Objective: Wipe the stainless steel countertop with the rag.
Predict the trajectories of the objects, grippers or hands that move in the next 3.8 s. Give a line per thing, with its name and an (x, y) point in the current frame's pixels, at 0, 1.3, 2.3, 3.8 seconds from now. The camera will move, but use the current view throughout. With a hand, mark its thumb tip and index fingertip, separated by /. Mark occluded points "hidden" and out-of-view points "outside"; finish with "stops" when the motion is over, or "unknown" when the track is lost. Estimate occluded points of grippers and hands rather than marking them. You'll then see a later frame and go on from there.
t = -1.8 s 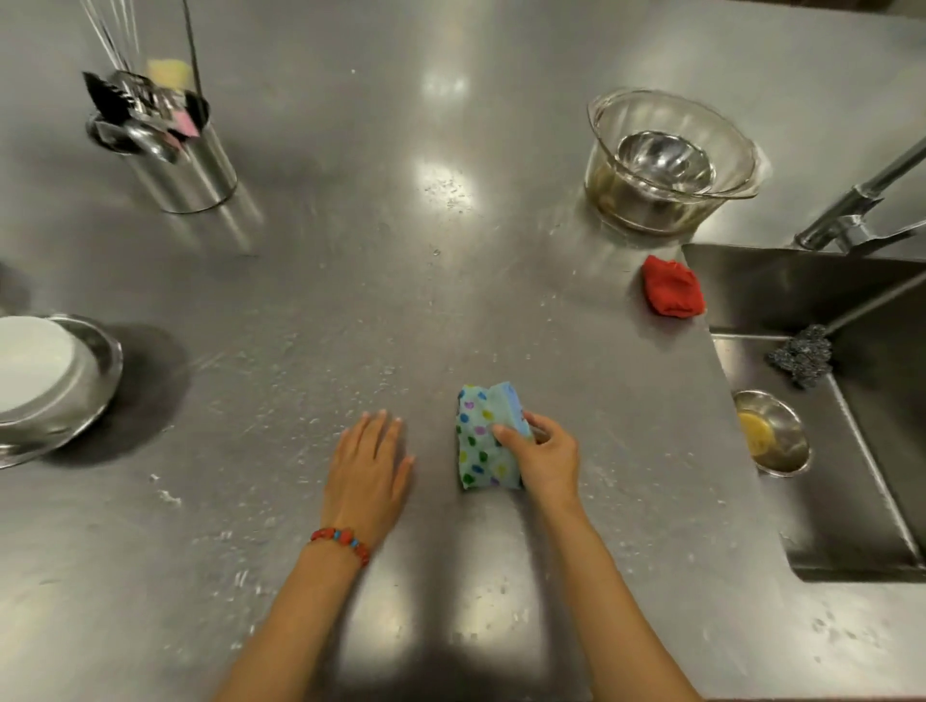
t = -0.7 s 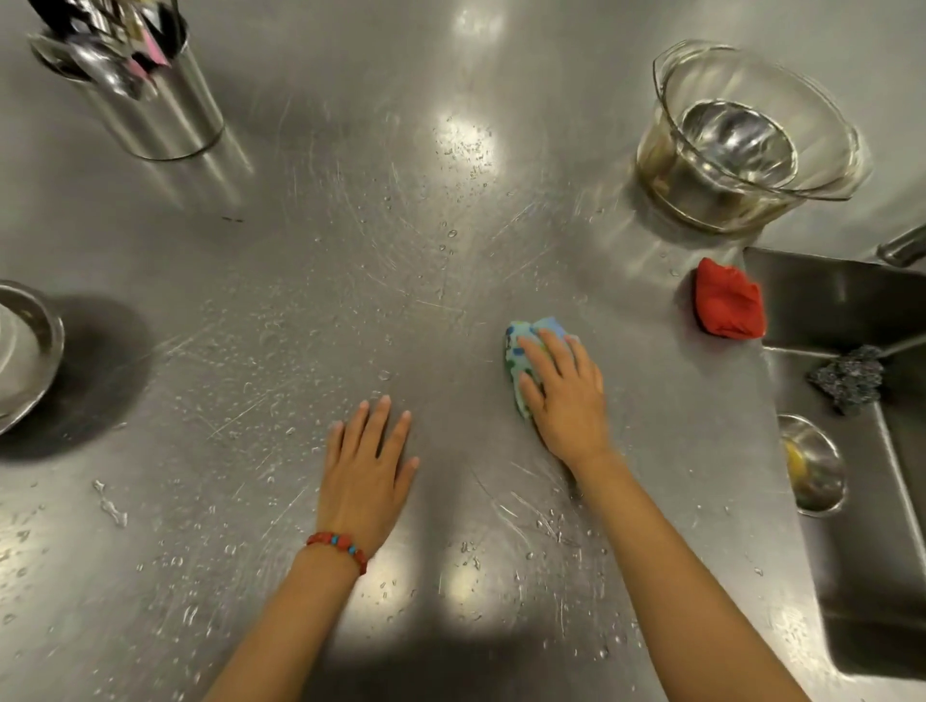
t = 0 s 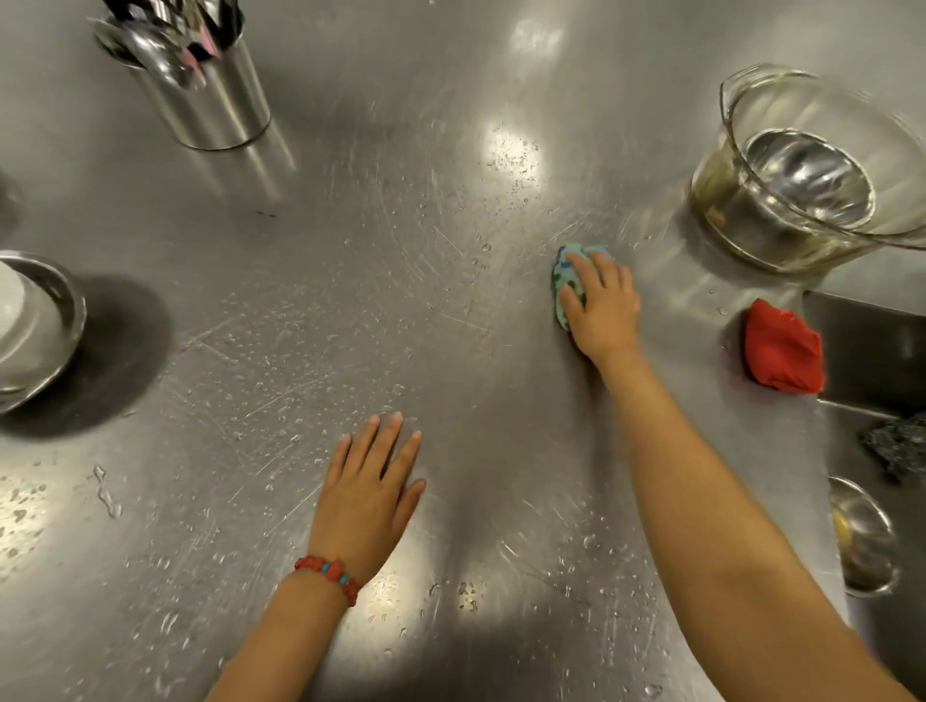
blue polka-dot rag: (577, 282) (420, 303) (313, 319) (285, 507)
left hand: (420, 458)/(403, 455) (345, 435)/(333, 444) (273, 459)/(252, 436) (186, 529)/(161, 490)
right hand: (564, 287)/(571, 257) (421, 316)/(403, 290) (310, 334)/(288, 307) (282, 543)/(260, 513)

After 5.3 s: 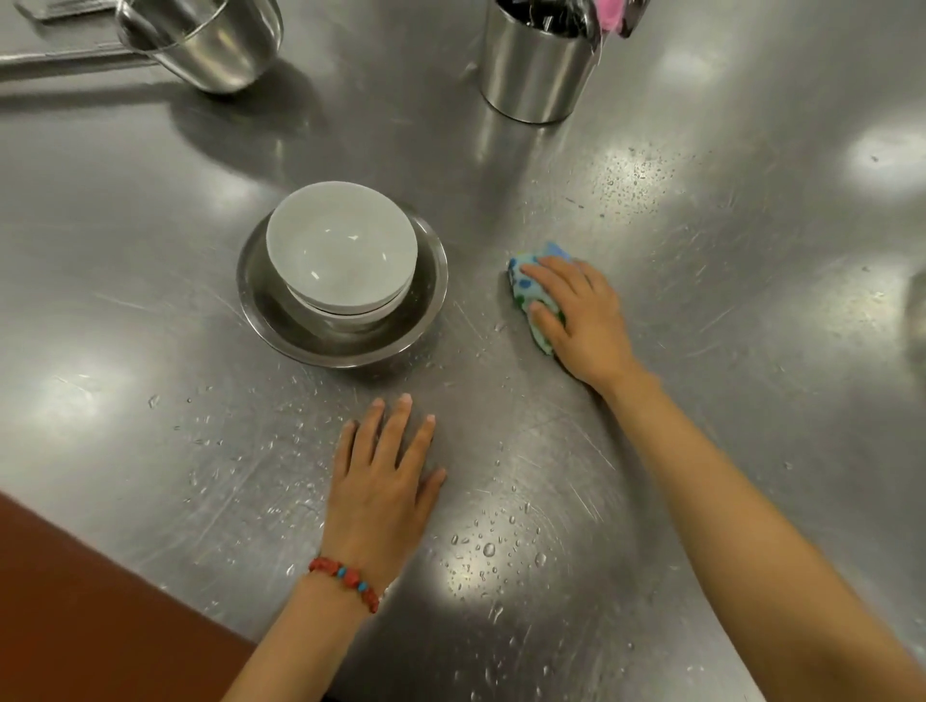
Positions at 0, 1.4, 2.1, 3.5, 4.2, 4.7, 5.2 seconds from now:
blue polka-dot rag: (540, 294) (382, 448) (383, 432) (323, 576) outside (551, 533) outside
left hand: (444, 466)/(421, 438) (306, 524)/(289, 474) (193, 523)/(184, 472) (248, 566)/(266, 511) (351, 606)/(373, 549) (356, 614)/(376, 561) (448, 655)/(474, 604)
right hand: (534, 301)/(529, 267) (363, 471)/(362, 422) (359, 447)/(382, 404) (297, 595)/(332, 539) outside/(613, 688) (520, 532)/(553, 492) outside/(749, 666)

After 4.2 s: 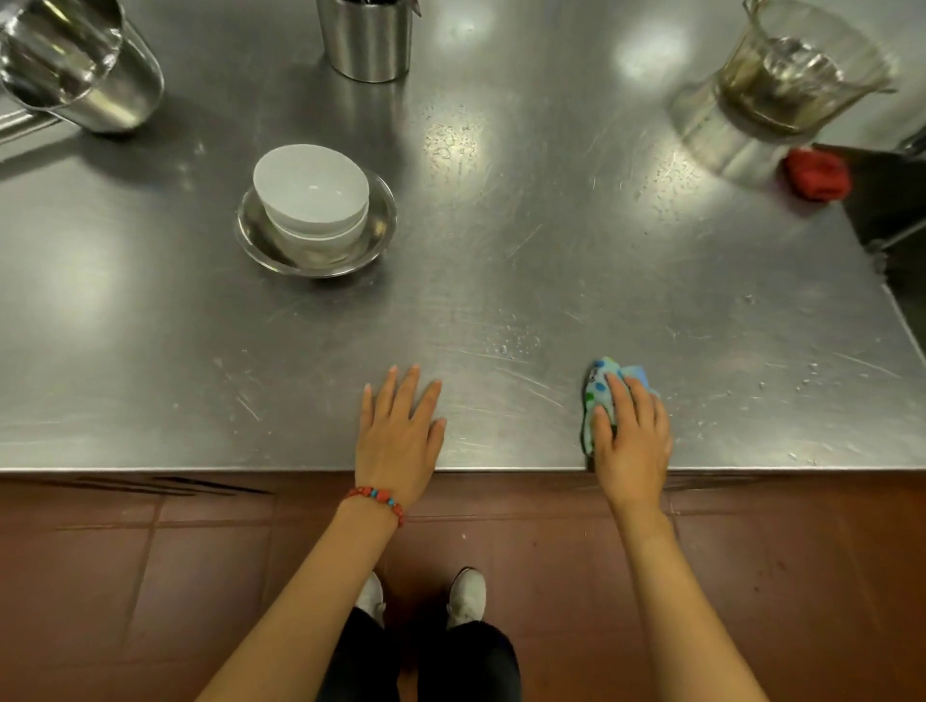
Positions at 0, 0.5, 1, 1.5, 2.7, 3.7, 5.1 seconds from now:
blue polka-dot rag: (613, 402) (545, 315) (699, 355) (809, 390) (822, 286) (772, 216) (886, 296)
left hand: (436, 418)/(431, 379) (440, 429)/(436, 389) (509, 419)/(510, 381) (556, 404)/(542, 375) (643, 371)/(640, 339) (614, 331)/(599, 303) (731, 338)/(710, 318)
right hand: (596, 410)/(608, 380) (516, 326)/(523, 296) (660, 365)/(671, 337) (746, 398)/(758, 371) (752, 312)/(761, 292) (700, 247)/(697, 224) (770, 357)/(759, 332)

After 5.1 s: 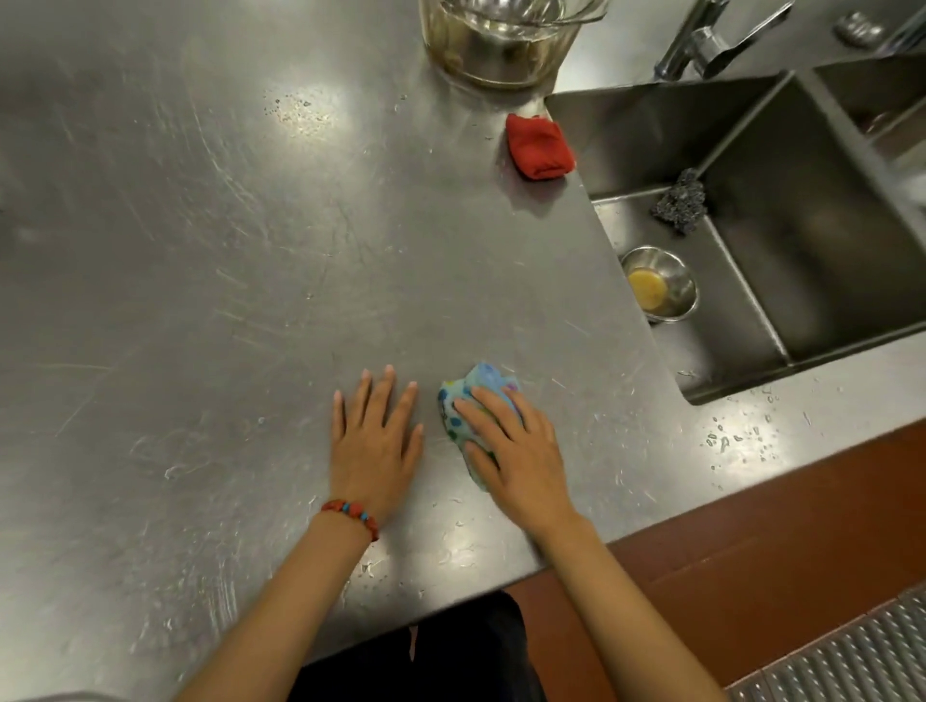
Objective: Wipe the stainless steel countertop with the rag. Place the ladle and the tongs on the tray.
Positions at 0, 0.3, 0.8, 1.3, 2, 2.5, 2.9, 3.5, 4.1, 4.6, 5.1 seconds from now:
blue polka-dot rag: (476, 410) (606, 375) (661, 431) (601, 491) (590, 273) (573, 274) (517, 330) hidden hidden hidden hidden
left hand: (420, 423)/(407, 392) (415, 424)/(407, 384) (466, 450)/(464, 408) (475, 445)/(464, 412) (447, 446)/(431, 428) (396, 479)/(387, 434) (157, 633)/(120, 586) outside outside outside outside
right hand: (466, 439)/(457, 401) (583, 383)/(593, 350) (616, 434)/(627, 401) (574, 479)/(611, 450) (580, 267)/(584, 277) (549, 322)/(569, 299) (229, 549)/(235, 491) outside outside outside outside

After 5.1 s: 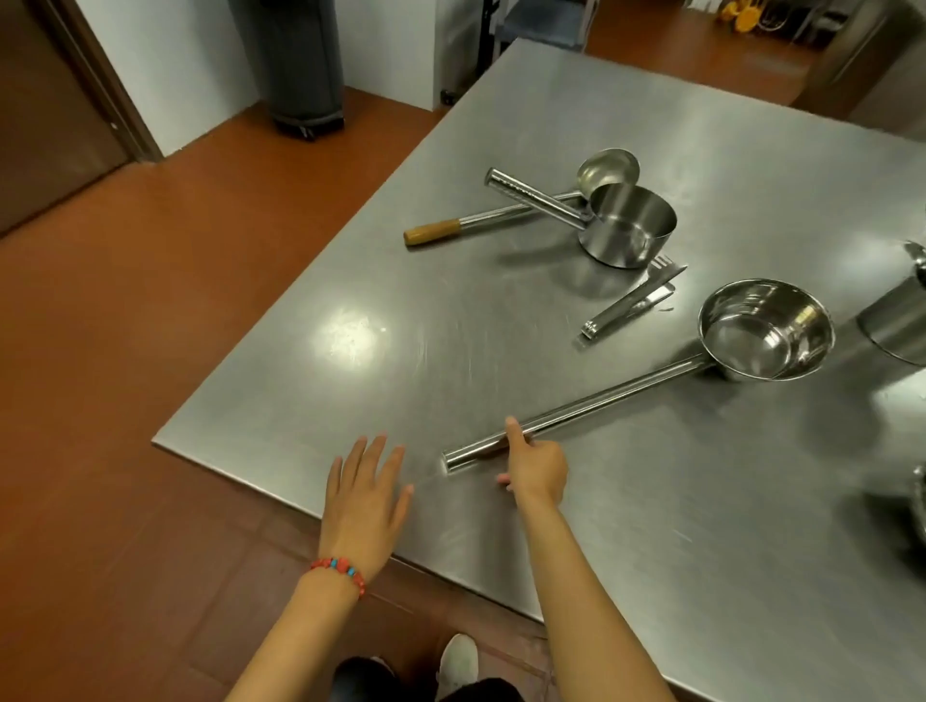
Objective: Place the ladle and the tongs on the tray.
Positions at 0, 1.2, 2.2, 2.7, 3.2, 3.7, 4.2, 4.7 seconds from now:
long-handled all-steel ladle: (673, 372) (711, 368) (714, 378) (706, 408) (676, 431) (450, 363) (48, 327) outside
steel tongs: (632, 301) (632, 301) (607, 315) (568, 376) (495, 486) (198, 523) outside outside
left hand: (407, 483)/(397, 448) (580, 339)/(569, 332) (601, 322)/(594, 329) (567, 401)/(562, 413) (493, 529)/(494, 548) (182, 588)/(179, 614) outside outside
right hand: (512, 416)/(506, 455) (665, 447)/(650, 457) (655, 455)/(641, 458) (671, 529)/(657, 545) (668, 652)/(666, 689) (368, 628)/(356, 667) outside outside

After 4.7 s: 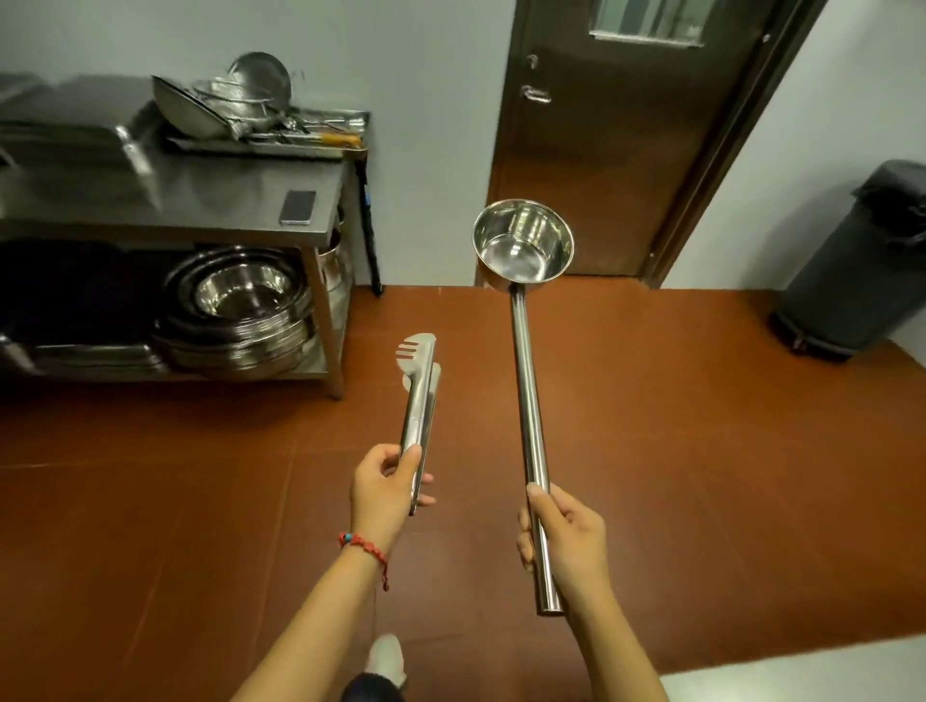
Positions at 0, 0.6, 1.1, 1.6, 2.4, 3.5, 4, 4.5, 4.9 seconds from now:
long-handled all-steel ladle: (524, 352) (435, 210) (414, 153) (336, 106) (267, 112) (273, 124) (267, 129) stops
steel tongs: (418, 414) (356, 233) (365, 164) (318, 119) (265, 106) (287, 124) (287, 140) (285, 147) (285, 152)
left hand: (415, 445)/(415, 458) (358, 249)/(359, 257) (367, 170)/(369, 175) (323, 126)/(327, 128) (274, 103)/(278, 109) (295, 115)/(298, 121) (298, 134)/(302, 135) (298, 136)/(301, 139) (296, 131)/(288, 133)
right hand: (526, 488)/(527, 515) (437, 257)/(437, 266) (433, 169)/(436, 178) (368, 114)/(373, 122) (307, 93)/(312, 98) (331, 104)/(328, 113) (346, 114)/(342, 118) (344, 118)/(341, 121) (339, 119)/(338, 122)

